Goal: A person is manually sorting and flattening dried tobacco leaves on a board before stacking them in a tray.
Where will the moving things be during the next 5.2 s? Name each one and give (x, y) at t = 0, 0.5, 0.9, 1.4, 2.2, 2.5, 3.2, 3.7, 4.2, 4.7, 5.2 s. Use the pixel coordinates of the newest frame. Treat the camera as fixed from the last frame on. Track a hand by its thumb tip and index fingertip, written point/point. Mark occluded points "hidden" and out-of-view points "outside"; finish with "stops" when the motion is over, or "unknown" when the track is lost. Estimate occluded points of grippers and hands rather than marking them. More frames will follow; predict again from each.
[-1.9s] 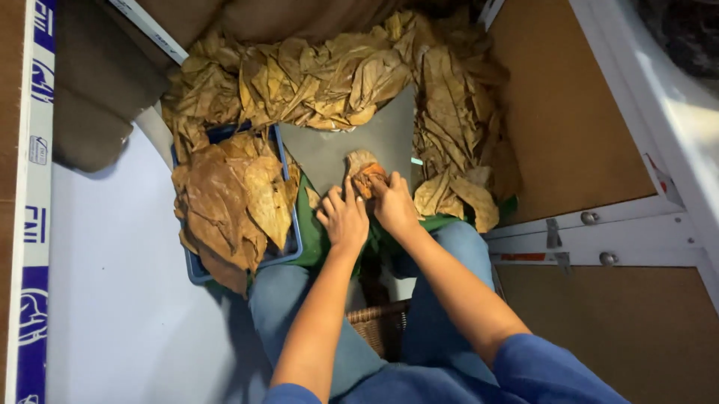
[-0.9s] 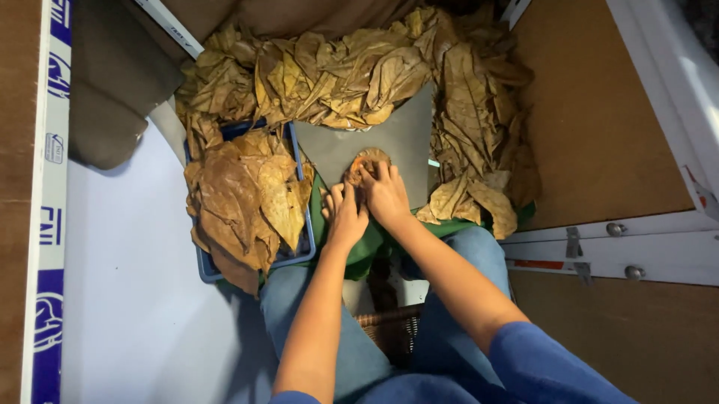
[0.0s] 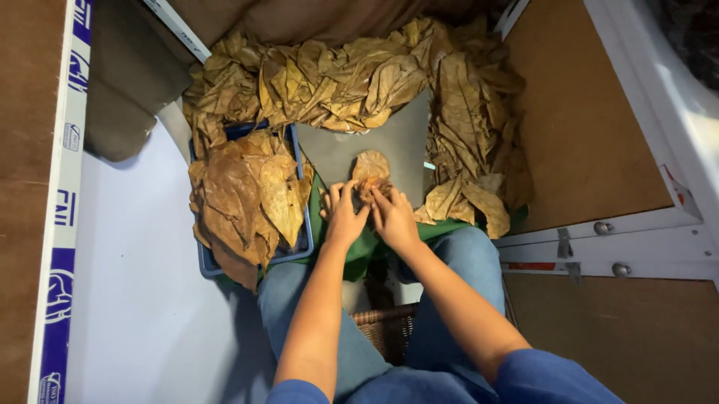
crumpled orange-brown cloth: (372, 191) (366, 187) (359, 166) (369, 137) (372, 175) (367, 155) (371, 189) (363, 180) (352, 159) (377, 146) (363, 180)
right hand: (373, 206)/(372, 189) (368, 204)/(363, 190) (358, 181)/(354, 162) (370, 152)/(368, 132) (366, 191)/(369, 169) (366, 171)/(364, 152) (365, 202)/(361, 190) (359, 203)/(354, 187) (351, 177)/(343, 156) (376, 161)/(371, 147) (360, 196)/(358, 193)

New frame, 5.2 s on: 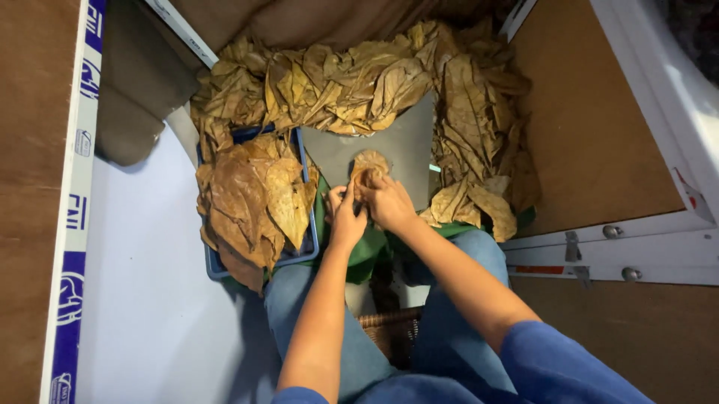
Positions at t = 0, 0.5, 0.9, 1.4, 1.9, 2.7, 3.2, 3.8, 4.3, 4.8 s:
crumpled orange-brown cloth: (368, 182) (352, 155) (379, 149) (376, 193) (373, 161) (364, 191) (374, 164) (372, 156) (361, 179) (344, 142)
left hand: (363, 208)/(353, 182) (364, 204)/(355, 192) (369, 205)/(356, 188) (366, 204)/(357, 187) (368, 207)/(354, 183) (360, 213)/(347, 187) (366, 206)/(351, 178) (370, 206)/(351, 177) (365, 211)/(341, 176) (366, 207)/(335, 176)
right hand: (365, 199)/(364, 195) (351, 173)/(346, 160) (388, 142)/(386, 138) (368, 203)/(371, 187) (372, 173)/(372, 157) (361, 208)/(355, 194) (374, 172)/(371, 160) (374, 168)/(371, 154) (357, 189)/(351, 179) (349, 152)/(339, 135)

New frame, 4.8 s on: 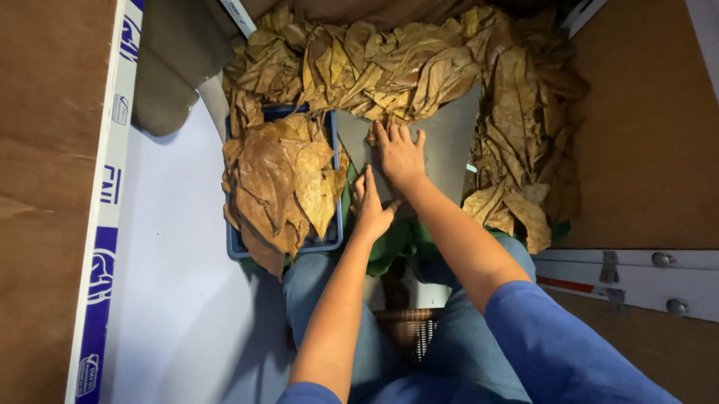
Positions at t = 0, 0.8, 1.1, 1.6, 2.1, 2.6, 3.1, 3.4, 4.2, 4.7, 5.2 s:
crumpled orange-brown cloth: (384, 132) (450, 144) (450, 144) (442, 137) (431, 184) (412, 201) (405, 173) (406, 151) (416, 197) (406, 161) (408, 181)
small glossy brown tobacco leaf: (403, 168) (401, 174) (396, 174) (403, 175) (407, 172) (409, 173) (408, 180) (407, 184) (411, 173) (411, 182) (406, 178)
left hand: (398, 203)/(369, 167) (404, 193)/(390, 193) (386, 192)/(389, 194) (409, 213)/(417, 195) (415, 215)/(413, 191) (410, 215)/(391, 171) (413, 216)/(382, 171) (417, 214)/(394, 170) (410, 219)/(390, 171) (418, 212)/(394, 176) (413, 213)/(391, 172)
right hand: (386, 143)/(378, 124) (390, 172)/(393, 172) (405, 164)/(412, 169) (453, 179)/(433, 142) (438, 201)/(442, 174) (416, 215)/(406, 188) (411, 179)/(403, 157) (411, 155)/(406, 138) (417, 208)/(416, 188) (409, 171)/(402, 142) (413, 183)/(401, 181)

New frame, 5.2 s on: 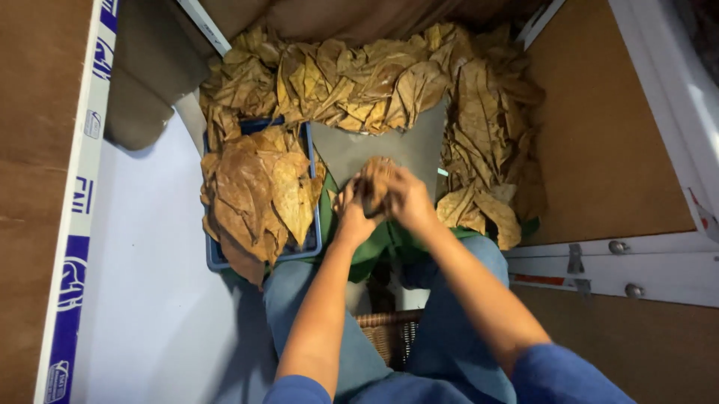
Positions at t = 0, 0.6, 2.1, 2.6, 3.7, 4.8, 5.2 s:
crumpled orange-brown cloth: (377, 183) (371, 181) (370, 179) (373, 154) (381, 164) (383, 179) (384, 145)
left hand: (388, 215)/(365, 177) (382, 217)/(351, 172) (386, 220)/(349, 175) (390, 217)/(357, 171) (388, 216)/(367, 175) (385, 219)/(358, 174) (389, 214)/(368, 175)
right hand: (384, 185)/(373, 184) (379, 191)/(362, 170) (375, 189)/(358, 169) (370, 163)/(368, 148) (386, 189)/(382, 145) (388, 193)/(387, 159) (390, 157)/(386, 138)

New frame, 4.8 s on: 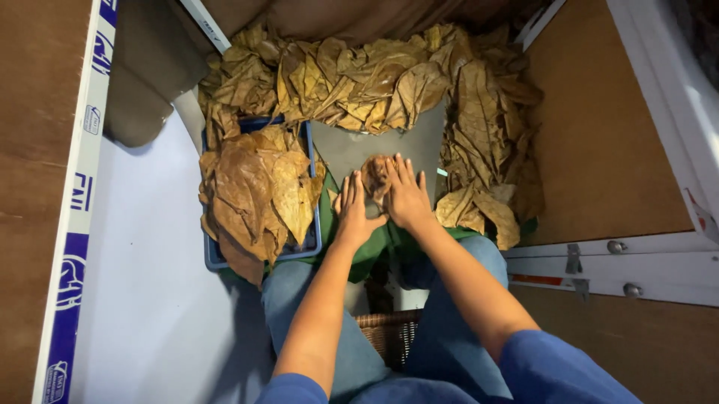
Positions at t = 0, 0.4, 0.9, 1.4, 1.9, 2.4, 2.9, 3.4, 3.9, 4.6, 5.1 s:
crumpled orange-brown cloth: (382, 180) (383, 145) (379, 204) (368, 170) (393, 139) (398, 145) stops
small glossy brown tobacco leaf: (377, 180) (379, 183) (382, 178) (375, 186) (377, 183) (377, 184) (371, 169) (249, 164) (251, 173) stops
tan oval tobacco leaf: (420, 89) (420, 89) (420, 89) (420, 89) (420, 89) (420, 89) (420, 89) (420, 89) (418, 83) (426, 64) (376, 174)
left hand: (385, 219)/(358, 174) (389, 214)/(368, 175) (374, 222)/(355, 172) (386, 220)/(345, 170) (388, 221)/(374, 184) (371, 205)/(368, 177) (363, 199)/(354, 173) (368, 206)/(367, 180) (368, 209)/(367, 183) (366, 207)/(368, 182) (358, 200)/(343, 169)
right hand: (388, 193)/(387, 159) (390, 157)/(386, 139) (385, 222)/(378, 201) (377, 188)/(368, 158) (407, 161)/(401, 136) (383, 225)/(374, 204) (376, 190)/(361, 183) (266, 202)/(245, 197) (401, 124)/(397, 116) (436, 76)/(438, 55) (385, 216)/(367, 198)

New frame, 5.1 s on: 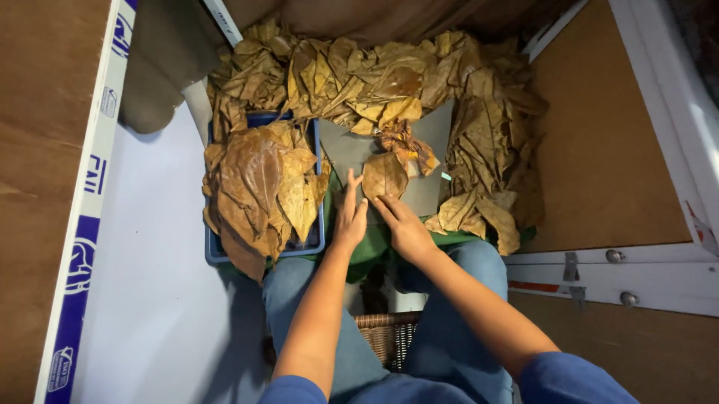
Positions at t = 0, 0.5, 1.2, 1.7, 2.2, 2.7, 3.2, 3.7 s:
crumpled orange-brown cloth: (408, 146) (397, 146) (388, 216) (382, 184) (388, 146) (393, 215) (396, 170) (404, 189)
left hand: (365, 203)/(352, 170) (396, 223)/(380, 187) (372, 222)/(371, 180) (386, 229)/(364, 175) (391, 219)/(379, 184) (380, 225)/(370, 179) (393, 221)/(369, 176) (396, 220)/(371, 179)
right hand: (392, 219)/(375, 200) (403, 173)/(389, 145) (383, 232)/(387, 211) (377, 201)/(385, 174) (385, 162)/(393, 138) (386, 222)/(388, 201) (391, 182)/(394, 159) (415, 179)/(409, 164)

